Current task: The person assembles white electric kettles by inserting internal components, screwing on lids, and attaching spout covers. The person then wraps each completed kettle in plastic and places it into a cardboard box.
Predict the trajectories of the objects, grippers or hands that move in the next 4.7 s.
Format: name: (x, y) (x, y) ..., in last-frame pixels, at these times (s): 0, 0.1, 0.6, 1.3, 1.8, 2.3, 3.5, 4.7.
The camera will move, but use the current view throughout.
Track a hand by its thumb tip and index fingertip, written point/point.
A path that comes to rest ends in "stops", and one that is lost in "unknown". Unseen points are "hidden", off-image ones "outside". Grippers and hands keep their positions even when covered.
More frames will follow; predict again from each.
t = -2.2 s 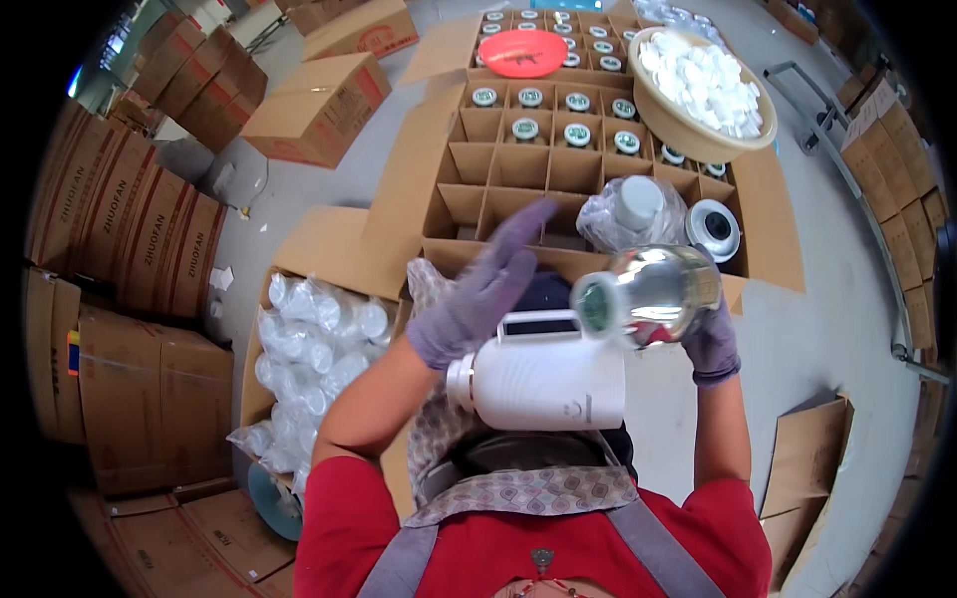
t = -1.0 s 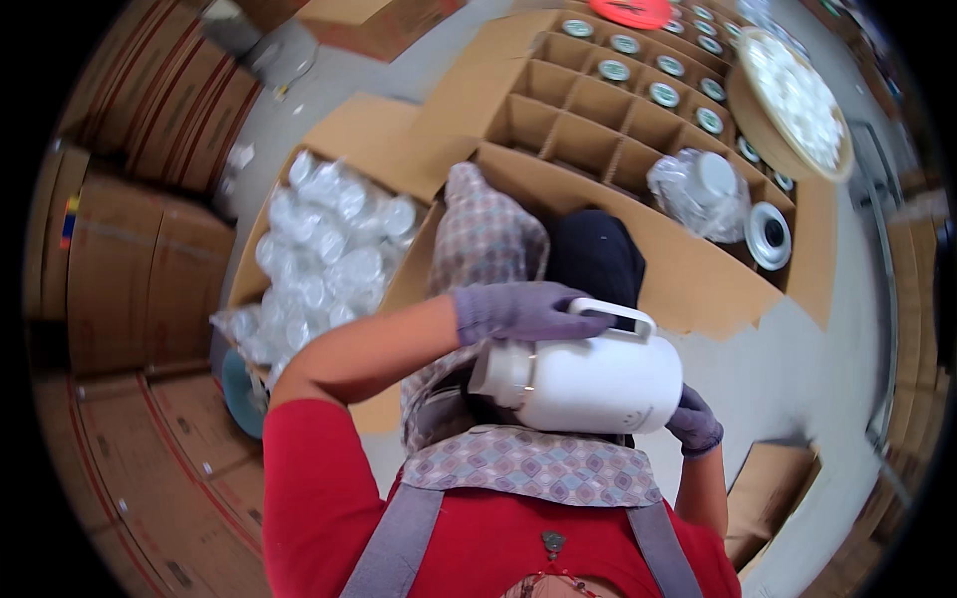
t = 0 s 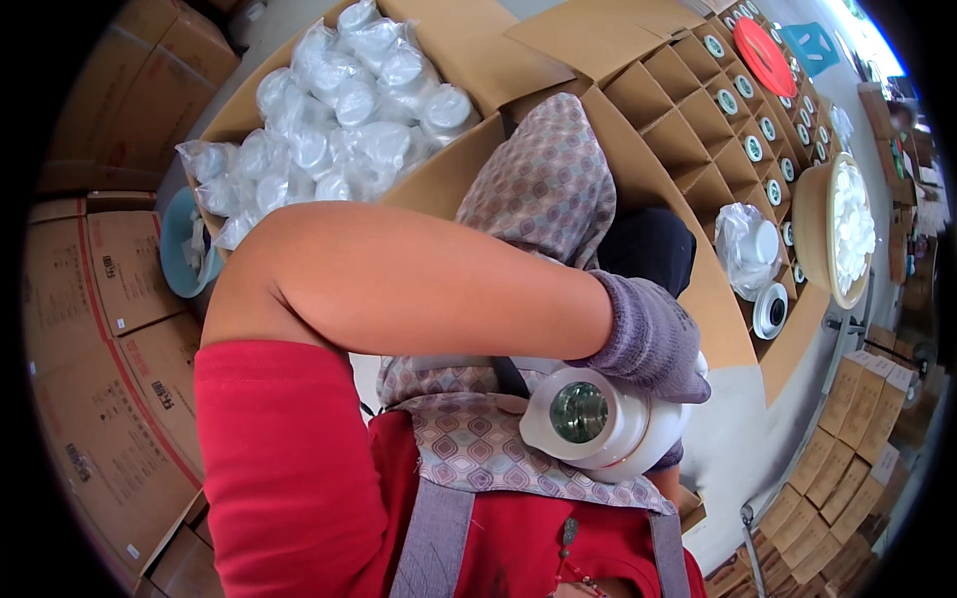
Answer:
white kettle body with handle: (628, 416) (627, 419) (618, 450) (684, 366) (742, 323) (722, 311) (658, 295) (815, 327)
silver glass liner: (580, 411) (578, 412) (590, 448) (646, 377) (677, 328) hidden hidden hidden
round grey base cap with black center: (772, 311) (772, 311) (772, 311) (772, 311) (780, 317) (733, 352) (687, 344) (737, 333)
left hand: (695, 396)/(661, 372) (693, 403)/(661, 377) (675, 422)/(663, 400) (593, 351)/(625, 335) (623, 270)/(639, 260) (624, 278)/(647, 261) (607, 233)/(626, 227) (692, 269)/(709, 258)

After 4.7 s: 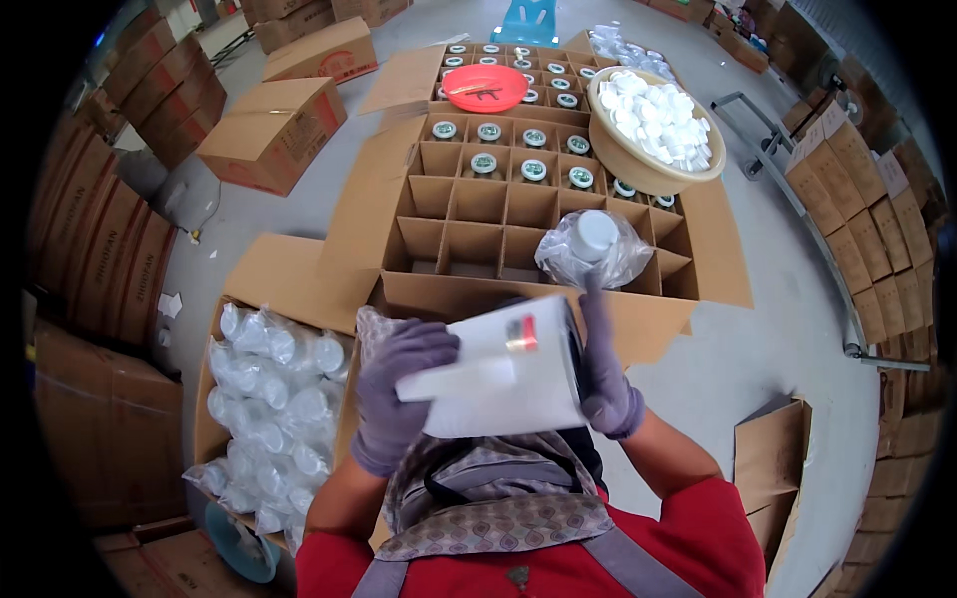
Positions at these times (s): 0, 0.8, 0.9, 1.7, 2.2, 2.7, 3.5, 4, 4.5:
white kettle body with handle: (490, 374) (460, 276) (449, 258) (438, 249) (448, 268) (447, 267) (472, 424) (441, 371) (440, 348)
round grey base cap with black center: (573, 359) (480, 228) (452, 213) (445, 216) (454, 228) (449, 228) (513, 411) (509, 333) (496, 309)
red plastic plate: (484, 88) (484, 88) (484, 88) (485, 109) stops
dark pronged metal wrench: (483, 94) (483, 94) (483, 94) (477, 115) (494, 125) (486, 108) (516, 427) (521, 325) (507, 301)
small gold-handled knife: (465, 90) (465, 90) (465, 90) (470, 109) (481, 114) stops
left hand: (458, 381)/(462, 363) (406, 285)/(413, 278) (391, 267)/(405, 260) (383, 251)/(408, 251) (391, 271)/(413, 274) (402, 257)/(420, 251) (439, 360)/(465, 359) (391, 376)/(394, 358) (392, 358)/(393, 349)
right hand: (596, 348)/(565, 273) (492, 158)/(480, 164) (488, 108)/(488, 110) (487, 115)/(486, 111) (498, 132)/(497, 125) (502, 109)/(497, 107) (557, 435)/(537, 433) (526, 313)/(529, 306) (502, 284)/(509, 292)

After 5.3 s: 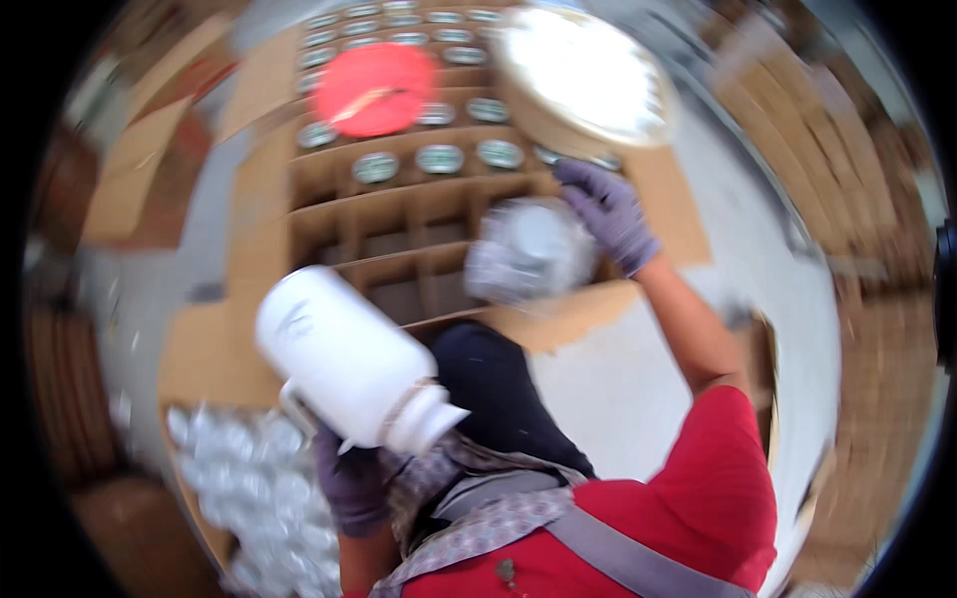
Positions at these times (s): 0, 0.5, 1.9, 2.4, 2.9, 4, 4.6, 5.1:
white kettle body with handle: (351, 362) (405, 371) (405, 422) (392, 416) (370, 408) (470, 481) stops
dark pronged metal wrench: (406, 168) (391, 95) stops
white stopper: hidden (621, 112) (473, 443) (460, 395) hidden hidden hidden hidden
pale grey cup lid: (537, 238) (537, 238) (537, 238) (533, 231) (464, 447) (424, 397) (416, 396) (416, 396)
clear plastic bag: (528, 254) (528, 254) (528, 254) (528, 254) (528, 254) (521, 250) (440, 250) (404, 363)
left hand: (320, 419)/(328, 388) (377, 420)/(394, 385) (411, 474)/(428, 445) (401, 480)/(421, 437) (383, 476)/(406, 431) (409, 500)/(431, 486) (380, 292)/(371, 259) (365, 443)/(358, 409)
right hand: (563, 196)/(559, 176) (619, 123)/(629, 111) (474, 448)/(437, 411) (524, 249)/(507, 195) (498, 456)/(497, 458) (485, 315)/(494, 264) (425, 256)/(403, 250) (496, 436)/(515, 428)

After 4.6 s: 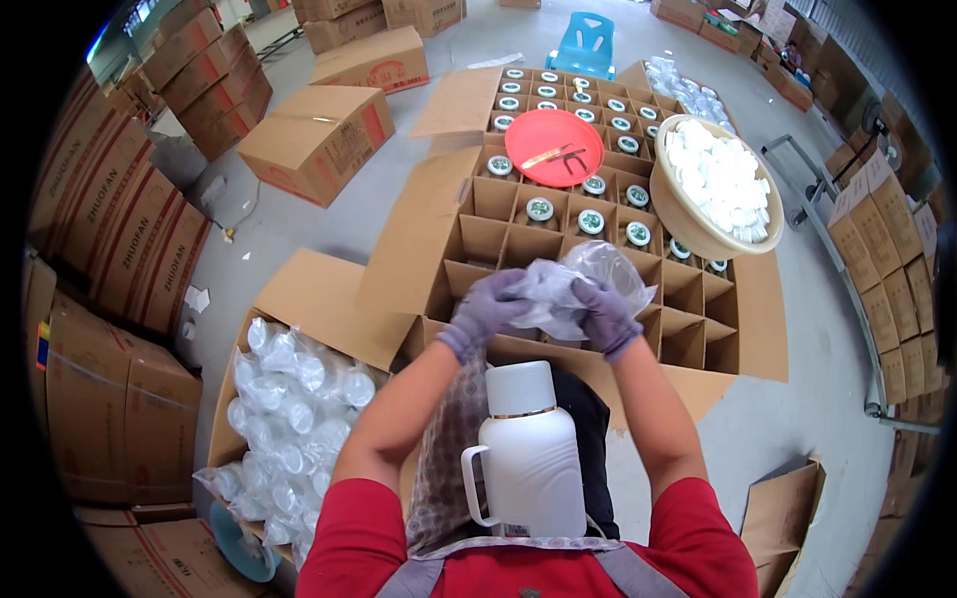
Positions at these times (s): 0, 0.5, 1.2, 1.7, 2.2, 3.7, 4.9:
white kettle body with handle: (531, 471) (531, 471) (522, 473) (525, 443) (242, 402) (264, 423) hidden
pale grey cup lid: (519, 389) (519, 389) (518, 380) (496, 376) (199, 317) hidden hidden
clear plastic bag: (576, 293) (508, 373) (505, 466) (507, 434) (206, 407) (248, 432) hidden
white kettle body with handle: hidden hidden hidden hidden hidden (256, 397) (491, 478)
clear plastic bag: hidden hidden hidden hidden hidden (253, 394) (482, 439)
pale grey cup lid: hidden hidden hidden hidden hidden (246, 388) (466, 395)
left hand: (523, 300)/(524, 274) (454, 408)/(463, 380) (463, 522)/(458, 490) (564, 518)/(574, 492) (457, 480)/(431, 452) (406, 442)/(392, 425) (471, 426)/(478, 395)
right hand: (571, 282)/(553, 276) (566, 446)/(582, 450) (624, 509)/(616, 502) (561, 426)/(569, 417) (243, 383)/(251, 373) (257, 429)/(252, 426) (508, 423)/(493, 393)

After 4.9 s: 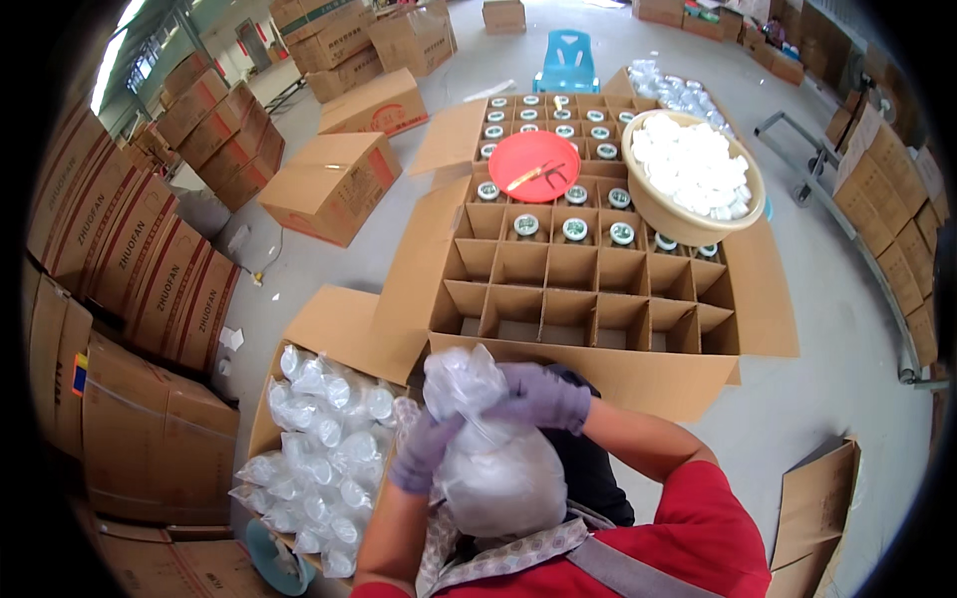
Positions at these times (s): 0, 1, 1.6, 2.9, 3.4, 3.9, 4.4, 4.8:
white kettle body with handle: (501, 475) (533, 462) (526, 442) (528, 475) (507, 473) (517, 474) (508, 476) (519, 477)
clear plastic bag: (481, 434) (591, 307) stops
pale grey cup lid: (467, 396) (537, 378) (599, 281) stops
left hand: (461, 416)/(469, 390) (512, 434)/(500, 372) (473, 471)/(471, 416) (509, 526)/(490, 432) (533, 523)/(517, 446) (526, 521)/(514, 445) (519, 529)/(509, 460) (508, 526)/(487, 450)
right hand: (489, 409)/(477, 385) (528, 380)/(522, 345) (607, 304)/(612, 268) (513, 516)/(508, 457) (535, 508)/(529, 493) (540, 508)/(530, 492) (522, 516)/(520, 502) (512, 482)/(511, 473)

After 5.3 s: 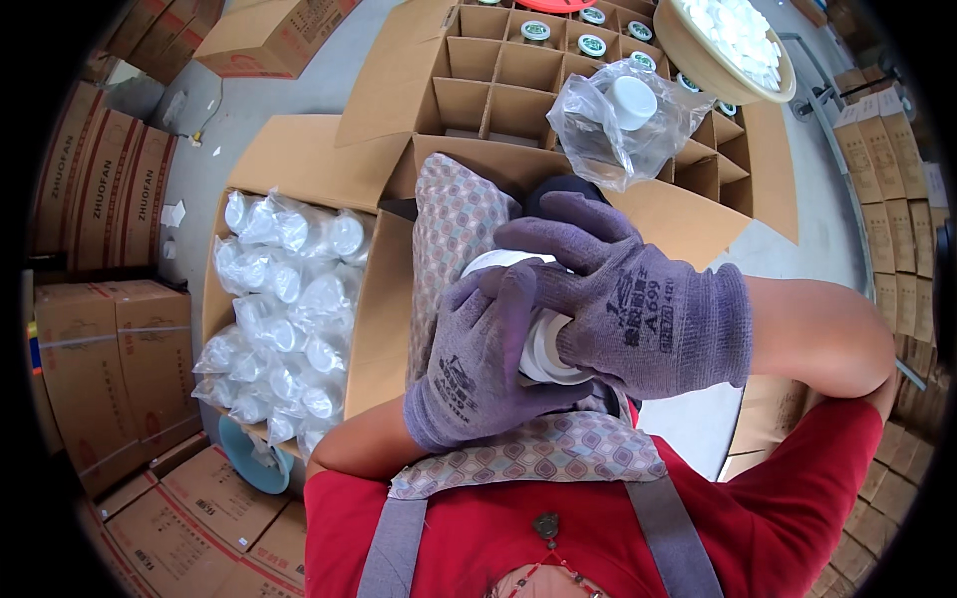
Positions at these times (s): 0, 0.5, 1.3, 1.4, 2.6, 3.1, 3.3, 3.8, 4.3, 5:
small gold-handled knife: outside outside outside outside outside outside (579, 3) (703, 273) (656, 329) (641, 303)
white kettle body with handle: (526, 314) (537, 319) (523, 327) (522, 327) (445, 193) (483, 147) (507, 173) (553, 303) (564, 319) (572, 301)
left hand: (579, 387)/(563, 286) (562, 391)/(555, 300) (530, 409)/(531, 366) (533, 408)/(533, 365) (412, 221)/(377, 133) (465, 168)/(459, 123) (517, 207)/(498, 110) (601, 358)/(623, 276) (611, 388)/(653, 290) (631, 349)/(640, 273)
right hand: (585, 373)/(573, 345) (605, 341)/(592, 286) (545, 394)/(527, 290) (545, 393)/(527, 290) outside outside (582, 7)/outside (706, 295)/(681, 285) (662, 354)/(670, 344) (658, 333)/(663, 319)

